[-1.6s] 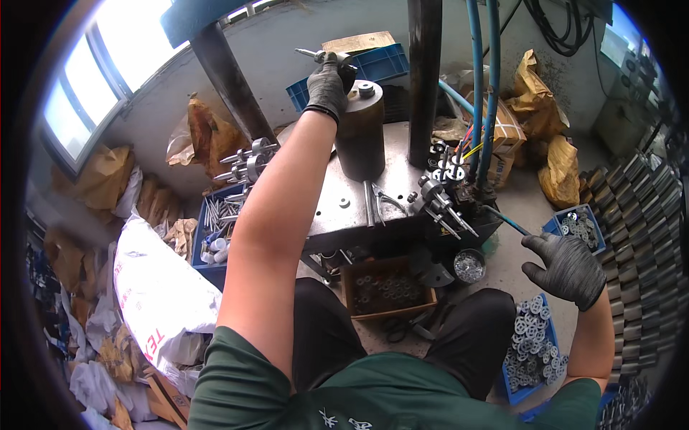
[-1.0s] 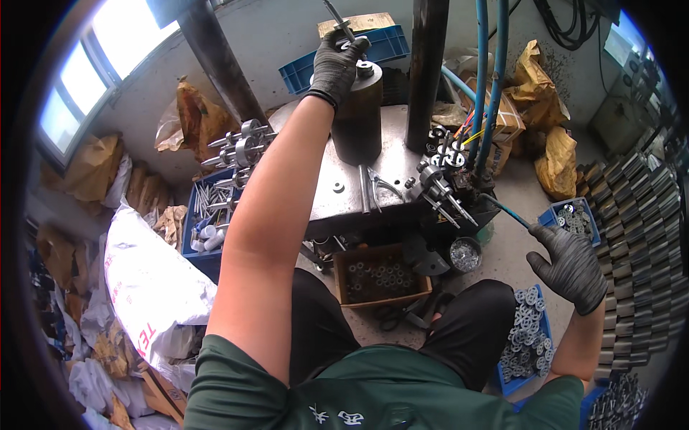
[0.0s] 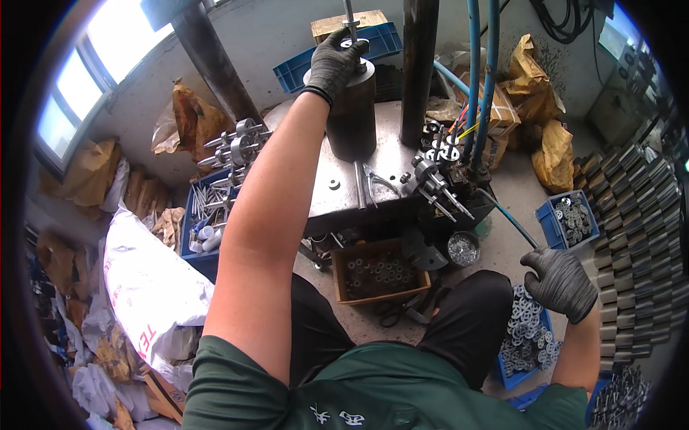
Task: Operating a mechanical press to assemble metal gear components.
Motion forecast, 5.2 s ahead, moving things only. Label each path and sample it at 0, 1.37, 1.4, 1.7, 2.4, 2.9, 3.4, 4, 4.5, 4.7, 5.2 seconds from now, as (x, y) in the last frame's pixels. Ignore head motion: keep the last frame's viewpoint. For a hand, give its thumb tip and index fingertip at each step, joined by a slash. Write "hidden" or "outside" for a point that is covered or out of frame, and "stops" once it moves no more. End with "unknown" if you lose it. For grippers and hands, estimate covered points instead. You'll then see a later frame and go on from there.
blue press lever with ball knob: (517, 225) (512, 229) (511, 228) (510, 228) (511, 228) (514, 217) (525, 179) (513, 233) (513, 228) stops
left hand: (369, 46)/(354, 33) (367, 49)/(359, 43) (366, 49)/(359, 43) (369, 49)/(360, 44) (367, 47)/(359, 44) (364, 48)/(353, 44) (368, 46)/(358, 43) (366, 45)/(355, 47) stops
right hand: (532, 274)/(529, 261) (527, 281)/(529, 274) (527, 281)/(529, 274) (528, 281)/(529, 274) (528, 281)/(529, 273) (539, 262)/(535, 246) (555, 124)/(555, 107) (523, 297)/(525, 291) (529, 287)/(525, 276) (534, 270)/(530, 256) (531, 282)/(527, 272)

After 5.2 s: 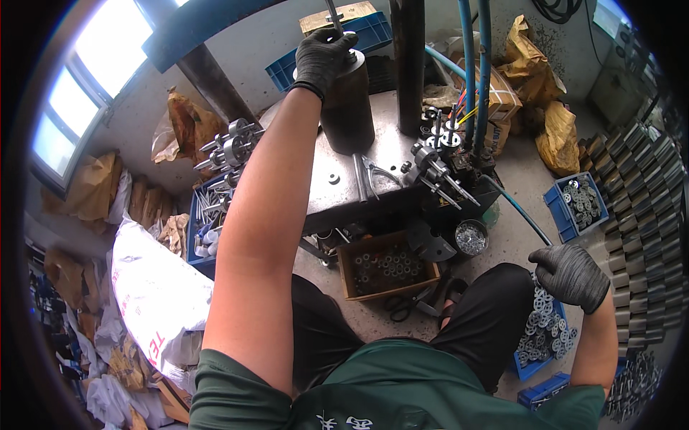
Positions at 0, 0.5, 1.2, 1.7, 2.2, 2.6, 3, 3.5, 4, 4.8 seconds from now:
blue press lever with ball knob: (522, 212) (521, 206) (526, 134) (532, 154) (534, 199) stops
steel gear shaft assembly: (338, 28) (339, 26) (336, 29) (372, 171) (403, 283) (408, 282) (393, 256) (428, 277) (543, 346) hidden
left hand: (354, 38)/(344, 39) (356, 37)/(346, 37) (354, 43)/(345, 34) (400, 202)/(382, 164) (410, 275)/(417, 251) (412, 267)/(417, 246) (395, 255)/(395, 235) (369, 225)/(373, 208) (367, 246)/(372, 234) (361, 242)/(365, 229)
right hand: (543, 270)/(538, 259) (545, 259)/(540, 248) (530, 53)/(531, 37) (544, 88)/(545, 70) (432, 236)/(410, 241) (421, 235)/(404, 243) (431, 240)/(423, 230) (444, 230)/(425, 246) (563, 339)/(555, 340) (545, 356)/(547, 354)

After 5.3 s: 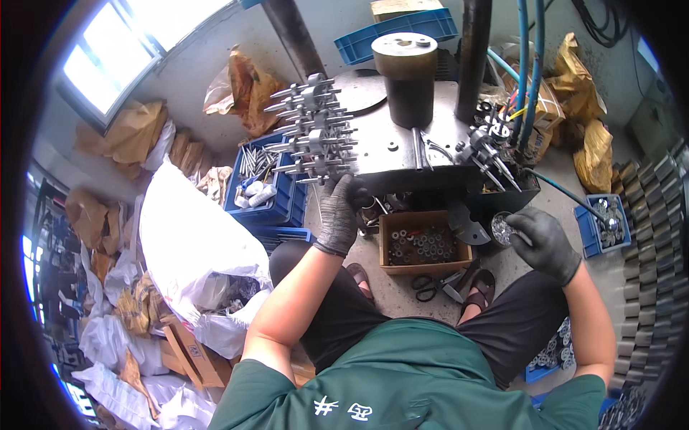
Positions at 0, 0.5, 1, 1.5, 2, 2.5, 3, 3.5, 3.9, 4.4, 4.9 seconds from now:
steel gear shaft assembly: (323, 175) (315, 166) (333, 152) (439, 219) (444, 217) (455, 210) (434, 185) (415, 182) (401, 39) (407, 18) (414, 14)
small metal ring: (393, 146) (393, 146) (393, 146) (393, 146) (400, 139) (433, 39) (437, 40) (423, 39) (423, 39) hidden hidden
left hand: (347, 176)/(350, 174) (302, 153)/(311, 157) (348, 152)/(344, 145) (432, 244)/(439, 222) (436, 245)/(446, 231) (461, 221)/(466, 214) (444, 201)/(451, 189) (427, 204)/(421, 180) (421, 61)/(406, 43) (413, 23)/(405, 11) (424, 26)/(416, 11)
right hand: (516, 238)/(511, 220) (480, 248)/(476, 239) (483, 243)/(481, 234) (425, 159)/(420, 149) (399, 143)/(404, 139) (436, 38)/(442, 34) (432, 38)/(439, 34) (459, 192)/(465, 195) (443, 232)/(438, 226) (445, 256)/(441, 248) (511, 235)/(508, 211)

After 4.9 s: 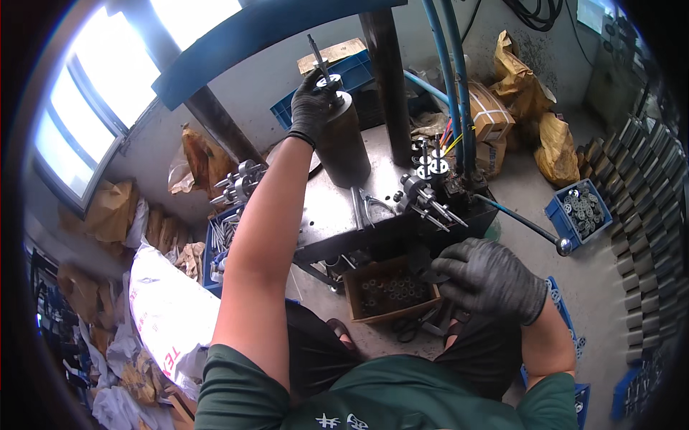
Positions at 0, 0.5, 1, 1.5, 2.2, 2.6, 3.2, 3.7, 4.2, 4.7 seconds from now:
blue press lever with ball knob: (520, 219) (510, 221) (509, 234) (508, 223) (514, 165) (508, 230) (510, 228) (511, 206) (510, 150) (514, 180)
steel gear shaft assembly: (325, 73) (328, 72) (333, 71) (330, 71) (329, 72) (330, 71) (330, 72) (329, 70) (328, 71) (387, 235)
left hand: (337, 83)/(328, 68) (347, 82)/(333, 70) (348, 81)/(338, 69) (347, 81)/(333, 68) (343, 79)/(338, 75) (345, 80)/(336, 76) (345, 79)/(339, 77) (346, 81)/(337, 75) (342, 86)/(335, 74) (394, 250)/(388, 219)
right hand: (447, 288)/(440, 265) (529, 269)/(526, 253) (524, 294)/(529, 290) (531, 271)/(527, 261) (524, 94)/(522, 81) (519, 290)/(518, 274) (528, 284)/(525, 271) (537, 191)/(537, 179) (497, 74)/(501, 58) (523, 126)/(520, 106)

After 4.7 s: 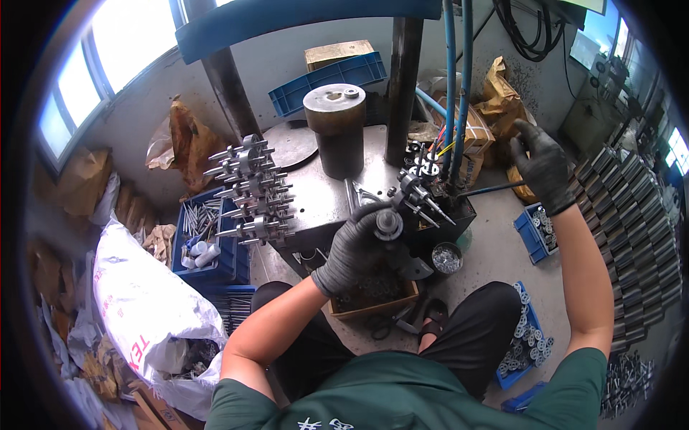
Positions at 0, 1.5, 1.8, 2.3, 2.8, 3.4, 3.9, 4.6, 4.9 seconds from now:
blue press lever with ball knob: (498, 187) (503, 218) stops
steel gear shaft assembly: (388, 224) (375, 280) (374, 282) (527, 328) (532, 418) hidden hidden hidden hidden
steel gear shaft assembly: hidden hidden hidden hidden hidden hidden hidden (256, 227) (278, 234)
left hand: (393, 238)/(390, 209) (382, 280)/(383, 259) (359, 263)/(361, 246) (351, 285)/(356, 275) (357, 290)/(363, 282) (351, 290)/(357, 281) (309, 246)/(310, 241) (255, 220)/(254, 226) (284, 230)/(281, 222)
right hand: (517, 141)/(516, 124) (400, 274)/(390, 274) (389, 266)/(374, 275) (547, 322)/(533, 315) (549, 424)/(545, 420) (519, 386)/(522, 385) (540, 313)/(545, 302) (418, 303)/(413, 295) (415, 300)/(409, 291)

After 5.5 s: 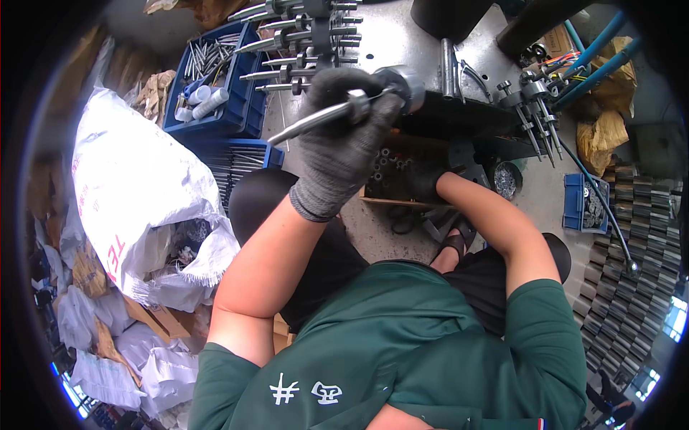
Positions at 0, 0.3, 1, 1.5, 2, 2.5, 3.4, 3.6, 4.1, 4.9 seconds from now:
steel gear shaft assembly: (366, 102) (427, 129) (443, 152) (455, 150) (452, 147) (442, 148) (435, 133) (434, 133) (440, 134) (451, 126)
small metal ring: hidden hidden hidden hidden hidden hidden hidden hidden (432, 58) outside
left hand: (397, 108)/(374, 88) (445, 136)/(435, 121) (457, 144)/(451, 141) (468, 146)/(458, 141) (468, 144)/(460, 140) (455, 140)/(449, 135) (446, 127)/(439, 120) (447, 128)/(440, 120) (449, 129)/(441, 121) (465, 131)/(467, 133)

